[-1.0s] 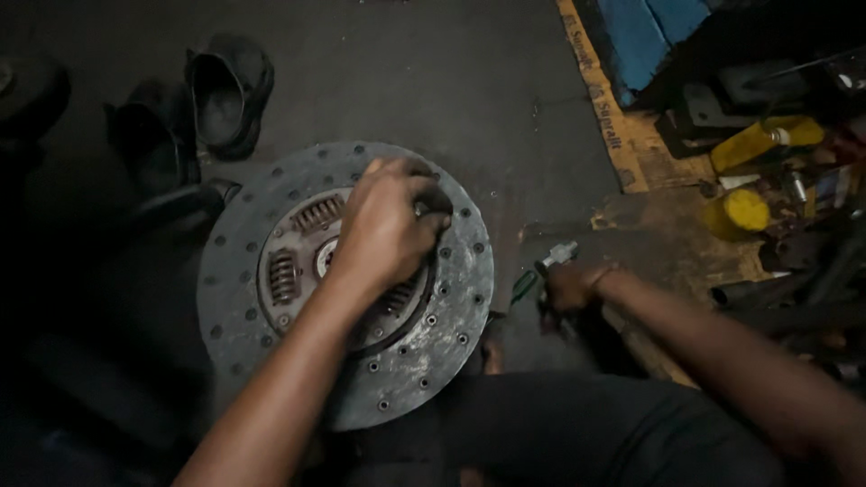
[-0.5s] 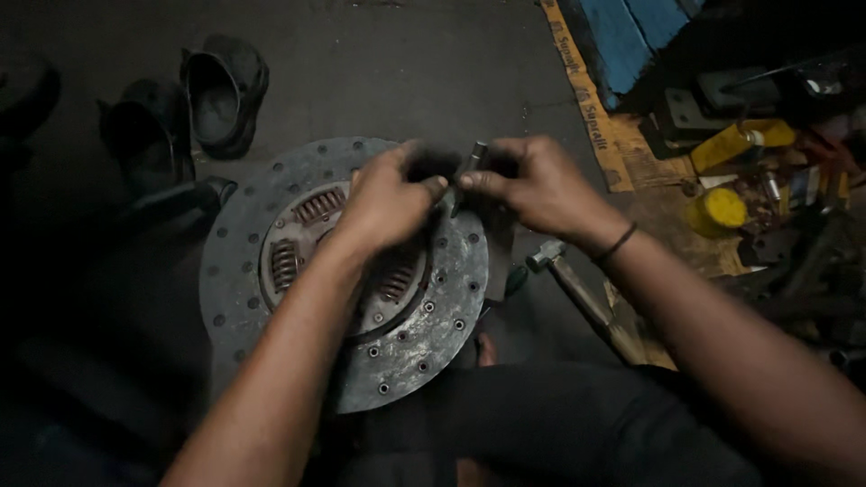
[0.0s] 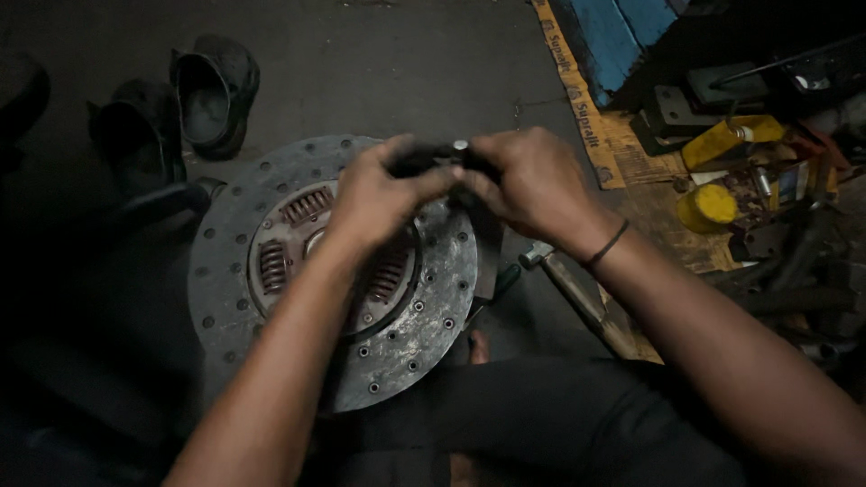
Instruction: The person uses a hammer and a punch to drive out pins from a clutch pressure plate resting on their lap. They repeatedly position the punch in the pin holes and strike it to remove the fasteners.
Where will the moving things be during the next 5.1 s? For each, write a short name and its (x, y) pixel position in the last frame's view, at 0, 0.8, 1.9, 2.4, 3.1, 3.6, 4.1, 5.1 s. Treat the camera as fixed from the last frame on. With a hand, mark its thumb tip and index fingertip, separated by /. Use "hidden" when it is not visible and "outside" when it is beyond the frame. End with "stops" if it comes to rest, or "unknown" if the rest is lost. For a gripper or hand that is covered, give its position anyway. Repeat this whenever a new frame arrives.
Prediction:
steel punch: (457, 165) (429, 160) (387, 132) (410, 140) (412, 156) (404, 150) (403, 149) (431, 161)
left hand: (452, 178)/(435, 150) (444, 167)/(424, 152) (392, 124)/(382, 135) (415, 133)/(369, 117) (417, 150)/(377, 130) (404, 146)/(390, 150) (405, 146)/(362, 133) (444, 174)/(429, 156)
right hand: (463, 182)/(466, 160) (478, 230)/(501, 228) (477, 209)/(482, 220) (468, 202)/(482, 219) (474, 222)/(464, 171) (445, 228)/(436, 187) (453, 225)/(444, 190) (548, 284)/(572, 280)

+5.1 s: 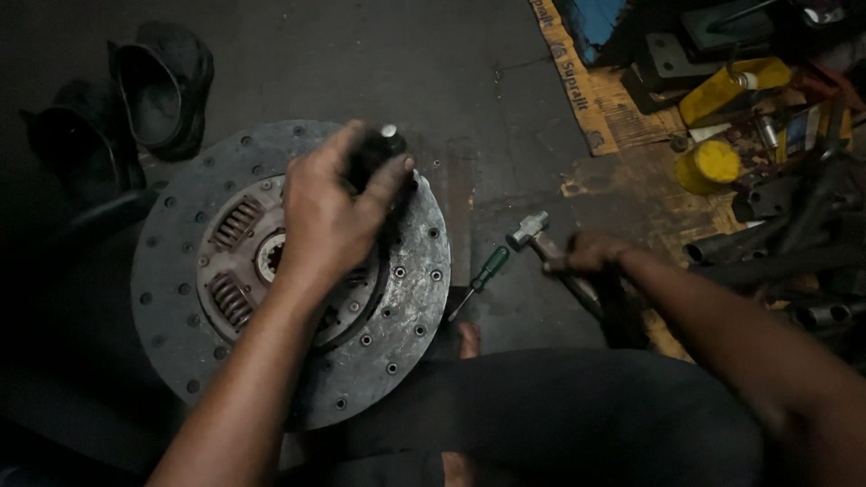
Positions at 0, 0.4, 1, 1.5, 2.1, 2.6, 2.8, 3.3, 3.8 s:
steel punch: (387, 149) (400, 146) (424, 150) (428, 140) (431, 142) (429, 140) (424, 138) (428, 145) (429, 145)
hammer with wooden handle: (555, 257) (549, 233) outside outside outside outside (507, 90) (539, 10) outside
left hand: (403, 162)/(386, 142) (414, 162)/(400, 131) (435, 161)/(425, 129) (441, 153)/(429, 134) (441, 154)/(432, 124) (438, 152)/(429, 137) (434, 148)/(421, 126) (435, 152)/(423, 140) (438, 156)/(428, 142)
right hand: (542, 259)/(567, 253) (531, 234)/(548, 235) (549, 49)/outside (518, 92)/outside outside (524, 76)/outside (545, 158)/(538, 82) outside (548, 6)/outside

